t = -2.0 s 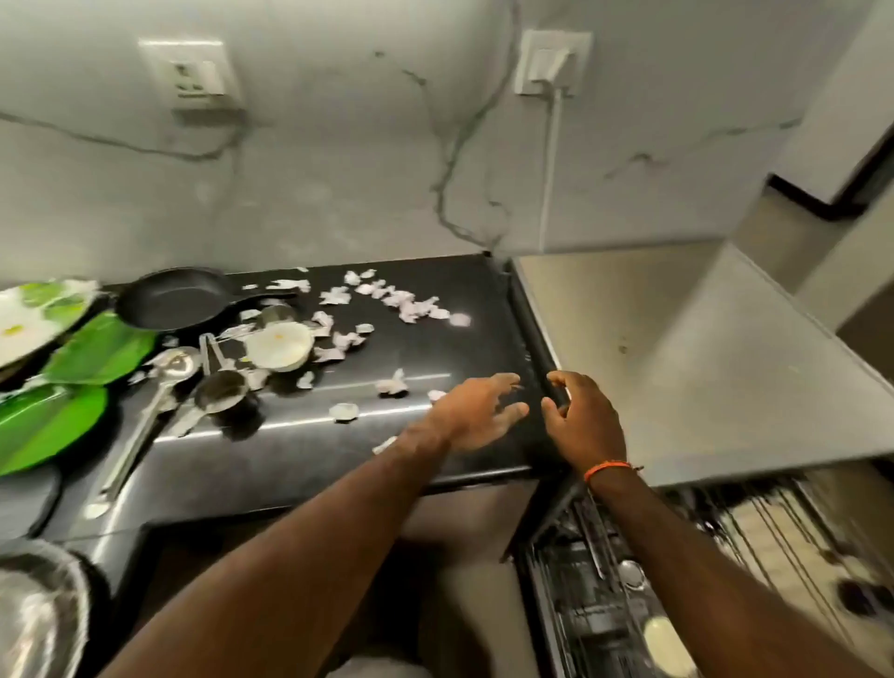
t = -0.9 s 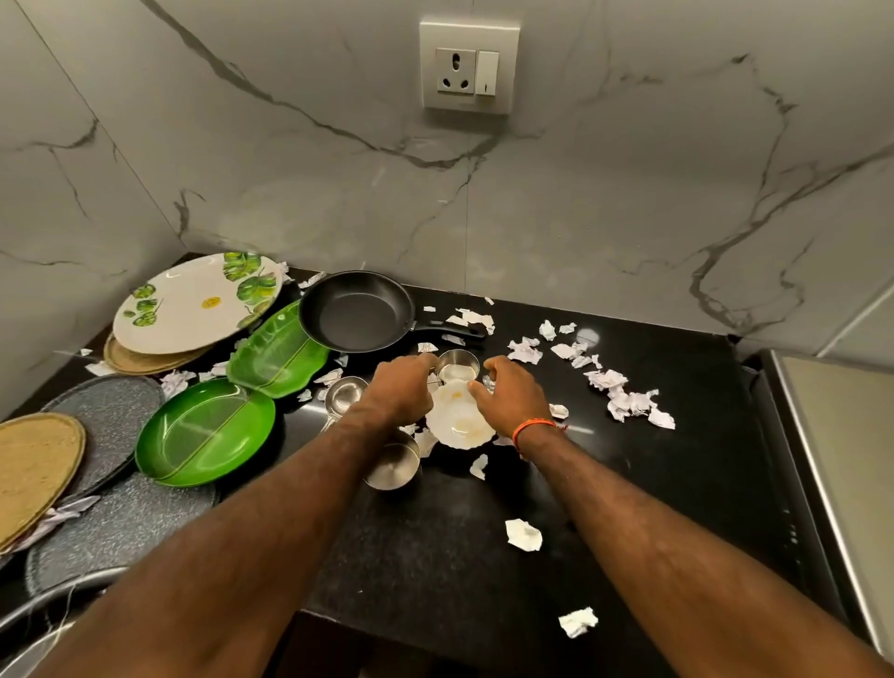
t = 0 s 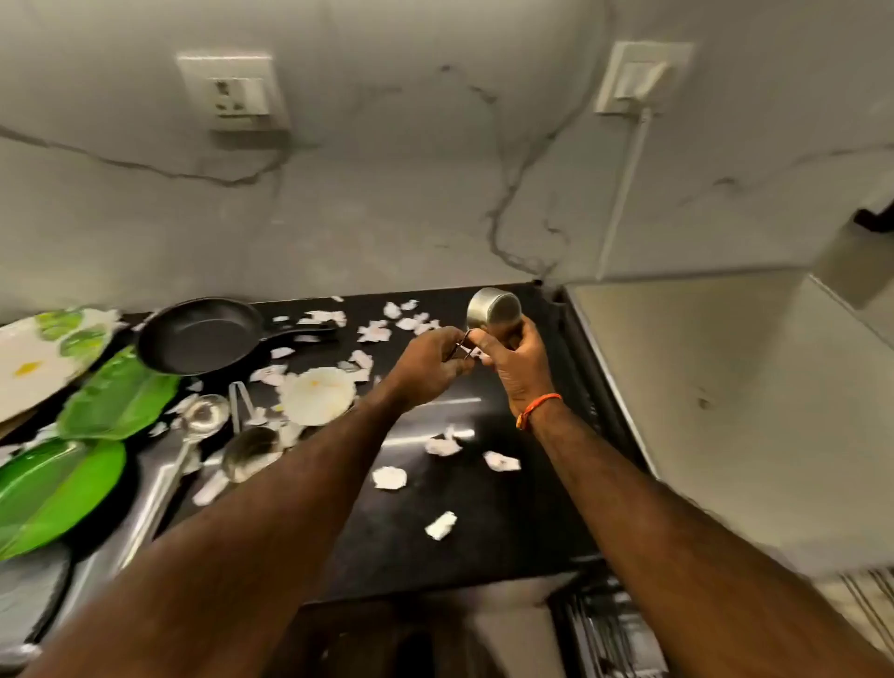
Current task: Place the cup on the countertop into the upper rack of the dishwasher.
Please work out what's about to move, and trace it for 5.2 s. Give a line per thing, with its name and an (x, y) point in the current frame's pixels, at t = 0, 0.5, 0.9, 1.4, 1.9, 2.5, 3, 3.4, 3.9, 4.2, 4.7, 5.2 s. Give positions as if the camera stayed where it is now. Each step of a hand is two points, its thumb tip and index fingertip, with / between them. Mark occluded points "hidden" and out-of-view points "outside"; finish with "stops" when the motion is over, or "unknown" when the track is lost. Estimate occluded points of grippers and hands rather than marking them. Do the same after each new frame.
small steel cup: (493, 310) outside outside outside outside outside stops
left hand: (474, 368)/(475, 357) (829, 568)/(860, 557) outside outside outside outside outside (600, 428)/(594, 399) (329, 346)/(320, 328) (266, 350)/(255, 333) (228, 352)/(239, 342) (225, 386)/(235, 380)
right hand: (470, 335)/(496, 318) outside outside outside outside outside outside (611, 431)/(604, 399) (360, 361)/(352, 339) (294, 354)/(291, 335) (260, 374)/(275, 373) (261, 383)/(260, 382)

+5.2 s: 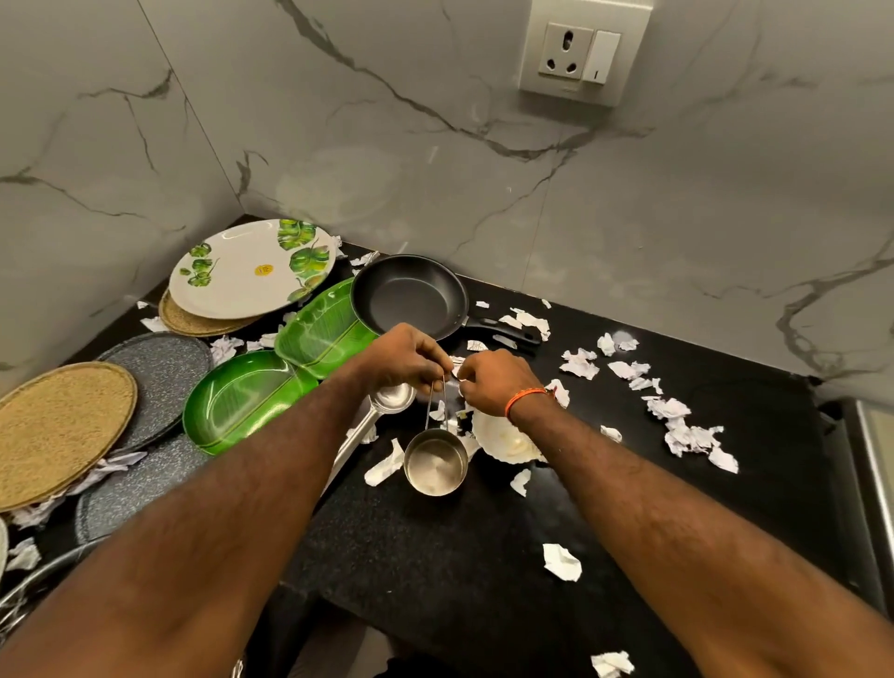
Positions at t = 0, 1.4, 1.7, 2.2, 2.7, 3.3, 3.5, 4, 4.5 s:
steel cup with long wire handle: (436, 461) outside outside outside outside outside outside hidden hidden
small white scalloped bowl: (506, 435) (506, 435) (506, 435) (506, 435) (506, 435) (506, 435) (506, 435) (506, 435) (534, 420)
left hand: (431, 376)/(442, 373) outside outside outside outside outside outside (710, 548)/(700, 487) (539, 463)/(517, 374)
right hand: (463, 386)/(460, 381) outside outside outside outside outside outside (731, 604)/(728, 552) (558, 455)/(563, 418)

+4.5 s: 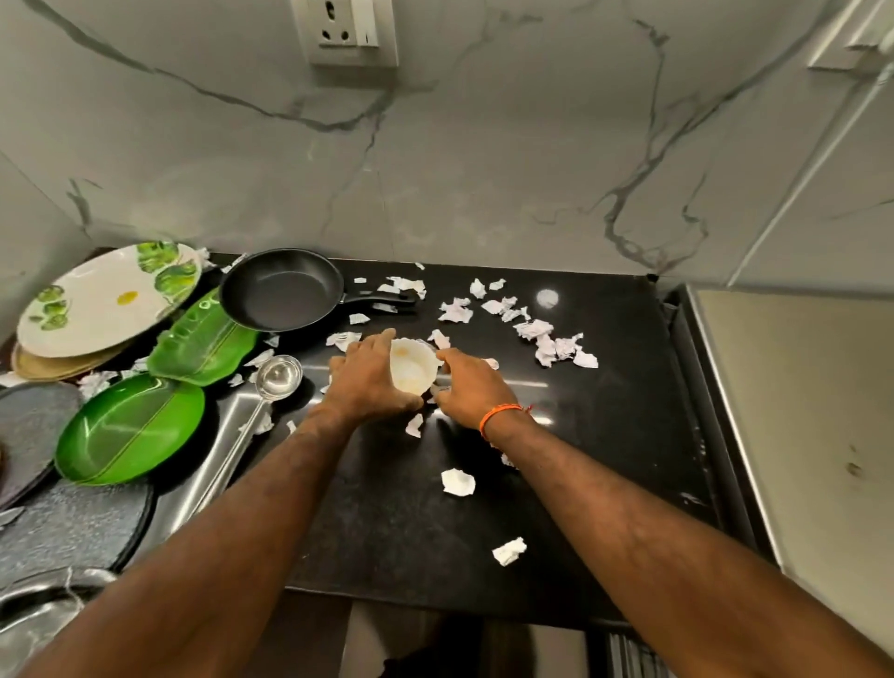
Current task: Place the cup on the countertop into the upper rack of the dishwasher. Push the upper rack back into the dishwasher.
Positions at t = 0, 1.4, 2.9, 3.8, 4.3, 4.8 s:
small white scalloped bowl: (411, 366) outside hidden hidden hidden hidden
left hand: (422, 403)/(389, 330) outside outside (623, 480)/(587, 424) (517, 514)/(486, 457) outside/(530, 668)
right hand: (437, 390)/(437, 358) outside outside (631, 507)/(631, 459) (531, 502)/(532, 456) outside/(605, 658)

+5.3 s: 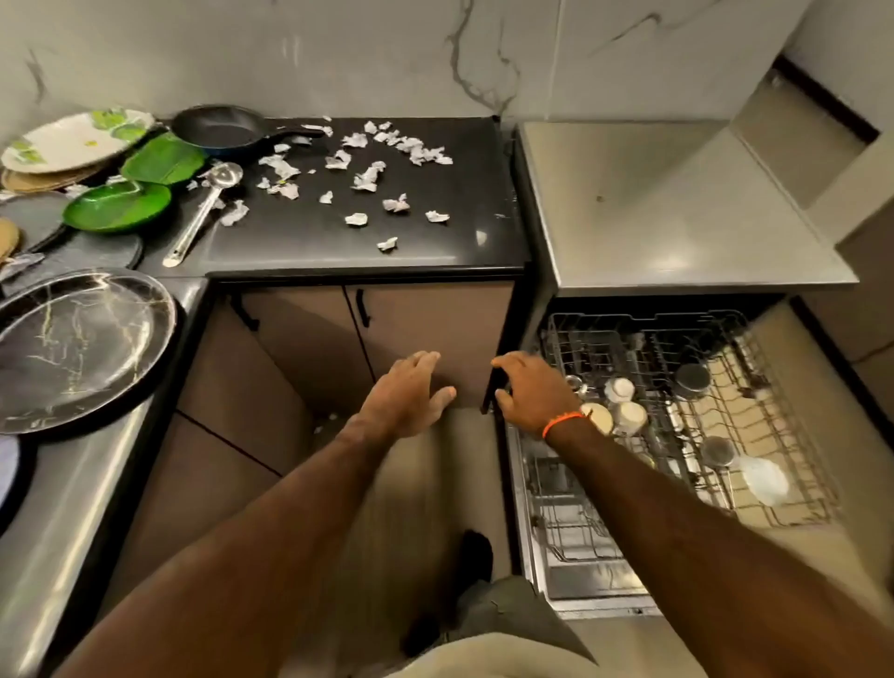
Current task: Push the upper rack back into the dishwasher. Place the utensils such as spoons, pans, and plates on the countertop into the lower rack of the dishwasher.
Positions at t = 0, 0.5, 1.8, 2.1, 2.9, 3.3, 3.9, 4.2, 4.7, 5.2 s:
upper dishwasher wire rack: (677, 419) (677, 419) (683, 419) (670, 384) (634, 319) (629, 307) (622, 321) stops
left hand: (451, 390)/(434, 351) (608, 484)/(581, 430) (659, 533)/(660, 518) (641, 481)/(645, 466) (601, 354)/(606, 344) (600, 322)/(595, 323) (656, 373)/(621, 342) (683, 427)/(635, 393) (588, 474)/(522, 440) (356, 402)/(308, 362)
right hand: (499, 396)/(495, 366) (665, 489)/(657, 454) (758, 537)/(738, 522) (732, 483)/(716, 466) (677, 356)/(679, 353) (663, 328)/(665, 325) (678, 381)/(685, 353) (712, 424)/(704, 390) (626, 459)/(603, 414) (428, 398)/(418, 371)

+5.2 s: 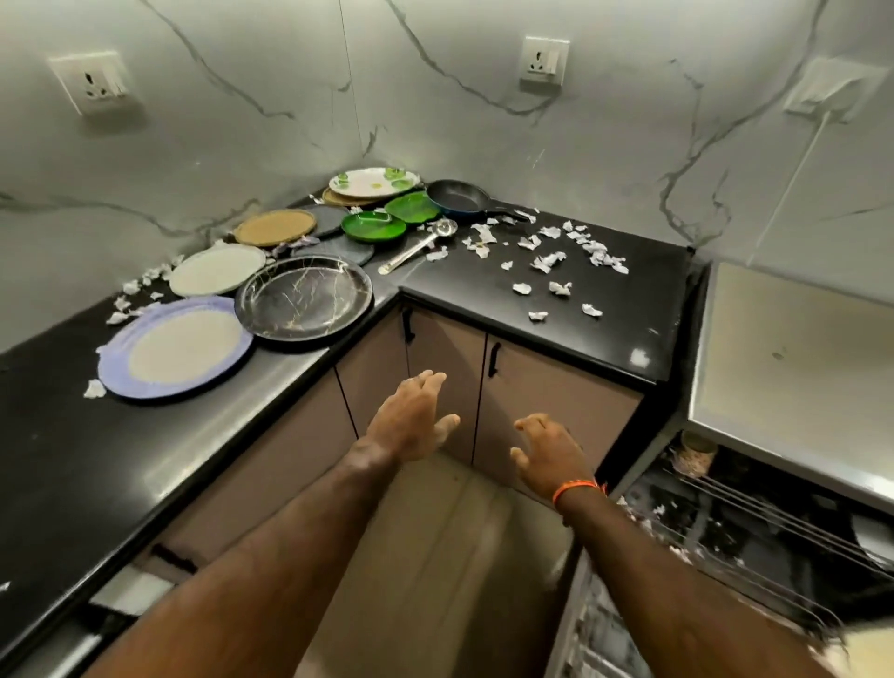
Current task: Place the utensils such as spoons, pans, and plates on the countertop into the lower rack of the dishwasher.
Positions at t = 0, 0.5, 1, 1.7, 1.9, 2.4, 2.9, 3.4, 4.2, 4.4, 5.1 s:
long steel ladle: (418, 246) (418, 246) (418, 246) (420, 255) (421, 257) (517, 253) (739, 445) (767, 640) outside (672, 675) (656, 670)
left hand: (456, 419)/(438, 372) (461, 294)/(455, 278) (443, 235)/(436, 232) (444, 233)/(435, 227) (444, 233)/(442, 230) (519, 219)/(528, 216) (753, 345)/(761, 371) (730, 568)/(726, 581) (653, 649)/(653, 649) (642, 645)/(648, 649) (686, 608)/(693, 600)
right hand: (514, 450)/(516, 425) (497, 316)/(495, 310) (480, 255)/(478, 253) (463, 230)/(462, 231) (460, 233)/(460, 234) (520, 233)/(513, 245) (721, 449)/(727, 462) (792, 635)/(798, 661) (684, 666)/(680, 672) (673, 663)/(667, 663) (686, 645)/(710, 653)

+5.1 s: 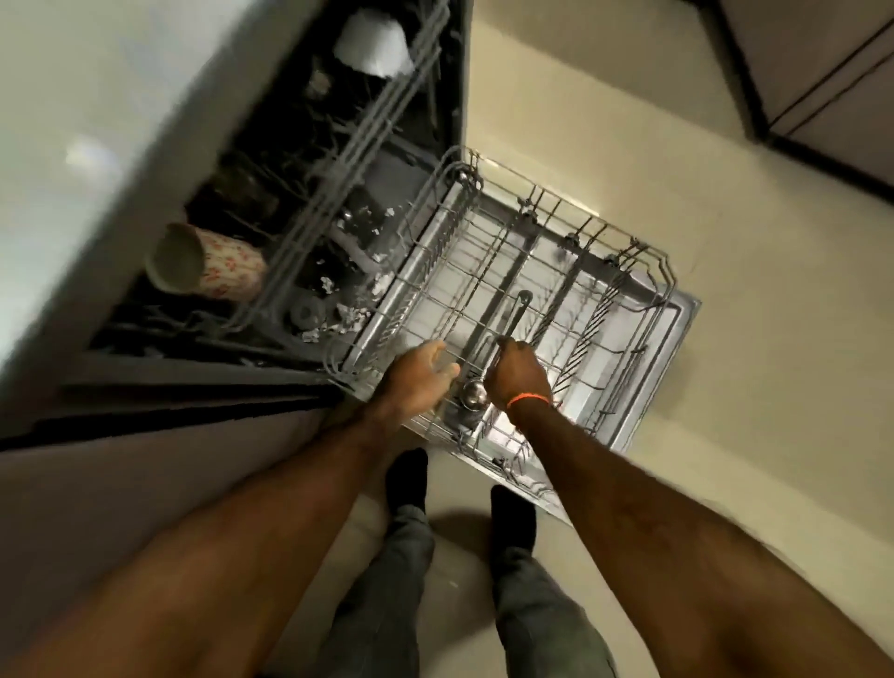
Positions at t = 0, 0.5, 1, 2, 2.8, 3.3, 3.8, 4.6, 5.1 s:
black frying pan with blue underside: outside outside outside outside hidden hidden (562, 601) (616, 483) (573, 420)
left hand: (457, 367)/(445, 343) outside unknown
right hand: (495, 377)/(500, 342) (122, 482)/(126, 446) unknown

